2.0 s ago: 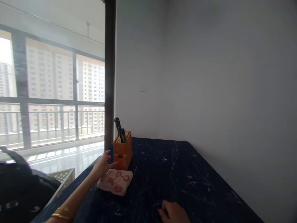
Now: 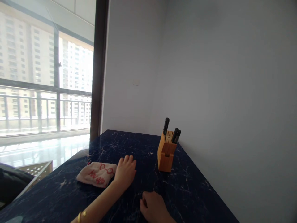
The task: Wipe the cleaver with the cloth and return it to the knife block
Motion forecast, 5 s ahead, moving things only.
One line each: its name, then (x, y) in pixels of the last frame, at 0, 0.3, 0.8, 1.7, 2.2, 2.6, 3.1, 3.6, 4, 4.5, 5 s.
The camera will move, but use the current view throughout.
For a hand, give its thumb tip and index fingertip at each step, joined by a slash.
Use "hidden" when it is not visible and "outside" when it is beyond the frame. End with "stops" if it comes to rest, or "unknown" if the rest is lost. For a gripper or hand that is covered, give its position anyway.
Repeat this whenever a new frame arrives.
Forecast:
white cloth with red print: (97, 173) (96, 174) (140, 182) (165, 179) stops
black-handled cleaver: (165, 133) (165, 133) (165, 133) (165, 133) (166, 115) (126, 97) (112, 169) (121, 184) (121, 188) (120, 191) (120, 191)
left hand: (135, 170)/(136, 165) (107, 181)/(116, 168) (153, 189)/(159, 178) (167, 130)/(163, 124) (169, 107)/(168, 106) (127, 77)/(123, 75) (106, 164)/(100, 157) (108, 198)/(107, 183) (103, 186)/(110, 190) (118, 192)/(113, 198) (116, 188)/(111, 201)
right hand: (144, 199)/(143, 204) (143, 197)/(142, 205) (159, 174)/(160, 186) (179, 176)/(178, 174) (179, 177)/(178, 173) (178, 177)/(177, 174) (167, 171)/(168, 172) (166, 173)/(164, 174) (164, 182)/(163, 174) (172, 171)/(171, 170) (166, 181)/(163, 175)

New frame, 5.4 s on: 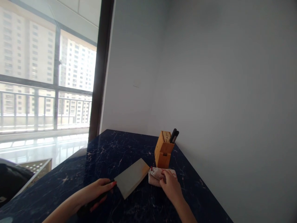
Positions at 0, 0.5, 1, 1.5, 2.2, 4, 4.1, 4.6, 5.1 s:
black-handled cleaver: (119, 183) (120, 160) (137, 146) (146, 142) (163, 120) (170, 130) (168, 132) stops
left hand: (116, 180)/(111, 192) (117, 160)/(117, 169) (136, 147)/(136, 152) (144, 144)/(144, 145) (160, 117)/(160, 118) (177, 121)/(175, 118) (176, 120)/(175, 116) (158, 163)/(153, 169) (153, 172)/(151, 177)
right hand: (164, 179)/(160, 174) (168, 165)/(172, 159) (159, 154)/(171, 148) (159, 156)/(172, 150) (160, 157)/(171, 151) (160, 158)/(171, 152) (159, 158)/(171, 152) (177, 173)/(175, 169) (175, 174)/(174, 170)

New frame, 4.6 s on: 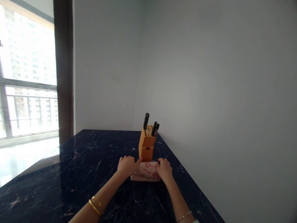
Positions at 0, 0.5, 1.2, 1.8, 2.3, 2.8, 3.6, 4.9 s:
wooden knife block: (147, 144) (147, 144) (147, 144) (147, 144) (147, 144) (147, 145) (118, 148) hidden
white cloth with red print: (146, 172) (146, 172) (145, 172) (146, 172) (146, 173) (143, 173) (104, 185) (60, 189)
black-handled cleaver: (145, 127) (145, 127) (145, 127) (145, 127) (145, 127) (140, 129) (101, 130) hidden
left hand: (140, 159)/(135, 166) (135, 169)/(134, 173) (148, 121)/(151, 112) (152, 129)/(158, 120) (137, 185)/(142, 170) (150, 188)/(148, 174) (102, 194)/(100, 197) (58, 191)/(53, 190)
right hand: (160, 164)/(158, 161) (157, 166)/(156, 162) (157, 166)/(154, 162) (157, 166)/(154, 162) (154, 158)/(155, 153) (141, 150)/(156, 141) (110, 155)/(126, 145) unknown

